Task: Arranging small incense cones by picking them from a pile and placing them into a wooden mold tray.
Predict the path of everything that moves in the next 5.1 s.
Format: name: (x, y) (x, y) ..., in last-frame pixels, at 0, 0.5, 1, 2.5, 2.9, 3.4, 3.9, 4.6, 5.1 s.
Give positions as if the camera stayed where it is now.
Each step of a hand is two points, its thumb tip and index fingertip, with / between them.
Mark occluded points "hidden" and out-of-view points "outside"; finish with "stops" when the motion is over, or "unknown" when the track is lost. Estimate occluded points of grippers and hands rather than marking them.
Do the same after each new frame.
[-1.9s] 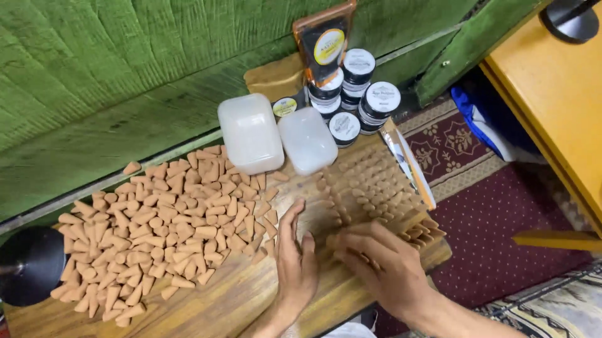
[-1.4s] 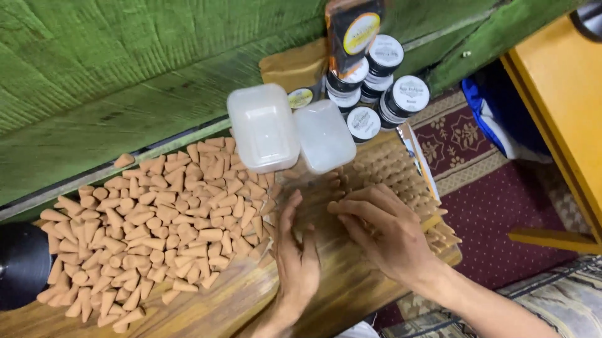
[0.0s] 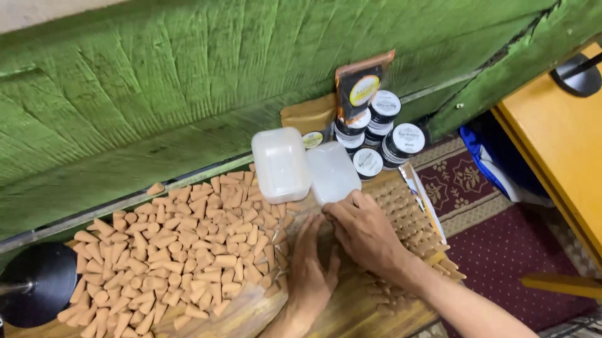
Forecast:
tan incense cone: (325, 212) (330, 212) (340, 211) (327, 220) (328, 219) (330, 219) (332, 220) stops
left hand: (334, 251)/(318, 217) (333, 250)/(316, 218) (332, 248)/(319, 219) (332, 249)/(316, 219) (332, 248)/(318, 219) (334, 248)/(320, 219) (330, 255)/(316, 220) (239, 301)/(193, 260) (210, 298)/(201, 284)
right hand: (334, 216)/(328, 213) (341, 224)/(332, 212) (356, 229)/(355, 213) (333, 218)/(335, 219) (338, 225)/(339, 223) (339, 227)/(338, 221) (330, 238)/(337, 227) (264, 293)/(258, 275) (248, 275)/(246, 263)

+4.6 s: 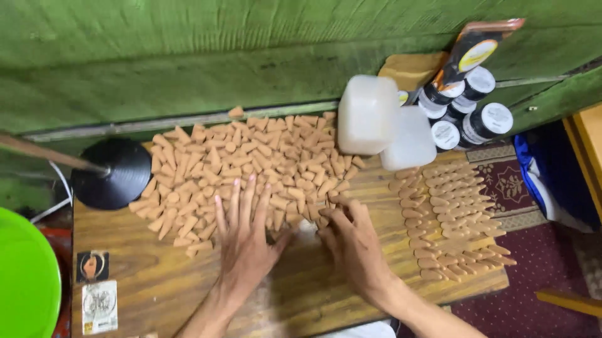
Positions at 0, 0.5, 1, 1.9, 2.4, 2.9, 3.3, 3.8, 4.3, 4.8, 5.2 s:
left hand: (301, 230)/(267, 182) (279, 219)/(268, 207) (271, 206)/(269, 194) (267, 204)/(257, 183) (251, 196)/(240, 185) (249, 192)/(244, 177) (251, 190)/(243, 177) (248, 186)/(250, 176) (248, 182)/(247, 171) (250, 185)/(247, 175) (243, 188)/(243, 178)
right hand: (325, 230)/(322, 212) (314, 210)/(315, 197) (291, 201)/(290, 188) (282, 193)/(282, 180) (291, 191)/(292, 178) (277, 170)/(282, 153) (280, 165)/(285, 149) (275, 183)/(277, 170) (266, 175)/(266, 166) (275, 185)/(275, 174) (264, 186)/(266, 167)

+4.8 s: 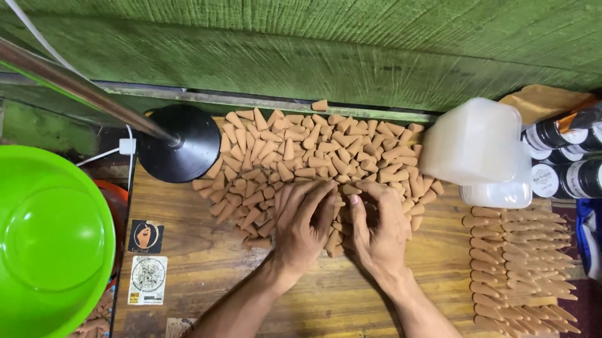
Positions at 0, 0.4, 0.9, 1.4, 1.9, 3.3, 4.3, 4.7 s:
tan incense cone: hidden hidden hidden hidden (238, 153) (470, 275) (488, 242) (490, 237)
left hand: (333, 195)/(333, 185) (324, 197)/(325, 186) (241, 158)/(232, 142) (229, 144)/(233, 137) (229, 141)/(230, 149) (459, 280)/(468, 265) (479, 251)/(483, 247) (487, 250)/(483, 232)
right hand: (354, 198)/(356, 186) (349, 201)/(355, 180) (263, 173)/(260, 157) (248, 156)/(238, 135) (232, 157)/(236, 150) (488, 291)/(478, 276) (503, 249)/(503, 248) (503, 244)/(503, 246)

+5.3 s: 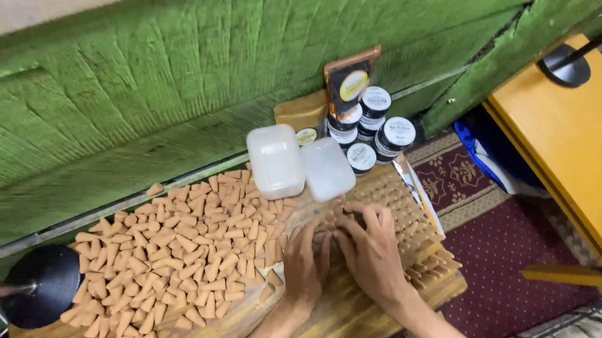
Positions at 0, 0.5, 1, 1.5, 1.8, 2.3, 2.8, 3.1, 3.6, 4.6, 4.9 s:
left hand: (328, 234)/(325, 220) (329, 237)/(327, 222) (329, 238)/(327, 221) (332, 235)/(326, 219) (329, 232)/(328, 221) (328, 231)/(326, 223) (328, 232)/(327, 226) (327, 235)/(325, 231) (212, 195)/(218, 182) (209, 189)/(215, 181) (166, 228)/(176, 211)
right hand: (340, 227)/(337, 220) (333, 230)/(334, 217) (333, 225)/(336, 217) (336, 232)/(333, 234) (341, 228)/(336, 225) (337, 224)/(336, 220) (340, 231)/(335, 219) (334, 233)/(331, 224) (238, 238)/(225, 218) (226, 214)/(227, 196) (221, 226)/(217, 205)

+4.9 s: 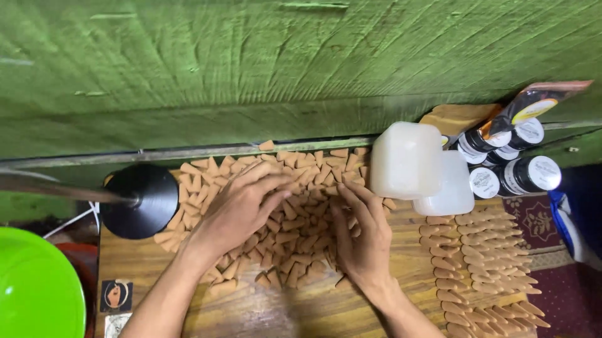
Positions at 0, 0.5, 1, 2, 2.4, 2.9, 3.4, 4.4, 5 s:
tan incense cone: hidden hidden hidden (192, 324) (193, 329) (205, 322) (304, 292) (444, 276) (440, 262)
left hand: (290, 196)/(297, 181) (264, 240)/(250, 195) (265, 240)/(256, 205) (211, 258)/(216, 223) outside/(198, 311) (218, 328)/(219, 298) (303, 303)/(303, 277) (434, 285)/(427, 268) (435, 267)/(434, 262)
right hand: (335, 210)/(340, 189) (298, 226)/(301, 199) (309, 183)/(309, 164) (263, 242)/(267, 222) outside/(200, 318) (214, 334)/(215, 313) (313, 297)/(308, 273) (447, 284)/(445, 269) (449, 266)/(444, 260)

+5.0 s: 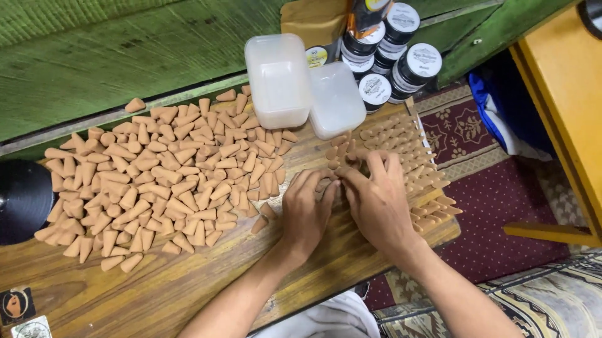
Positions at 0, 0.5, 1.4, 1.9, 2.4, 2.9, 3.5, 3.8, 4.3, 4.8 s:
tan incense cone: hidden hidden hidden hidden hidden hidden hidden hidden (151, 181) (208, 215)
left hand: (336, 184)/(334, 179) (339, 184)/(336, 180) (341, 181)/(339, 177) (338, 183)/(341, 178) (336, 181)/(339, 178) (282, 202)/(286, 192) (167, 208)/(148, 182) (156, 209)/(147, 188) (131, 197)/(123, 188) (213, 232)/(205, 214)
right hand: (348, 179)/(343, 175) (354, 180)/(346, 173) (344, 176)/(343, 170) (346, 172)/(346, 172) (346, 174)/(349, 172) (294, 195)/(292, 187) (223, 204)/(222, 184) (180, 200)/(185, 180) (152, 188)/(145, 173) (230, 225)/(208, 209)

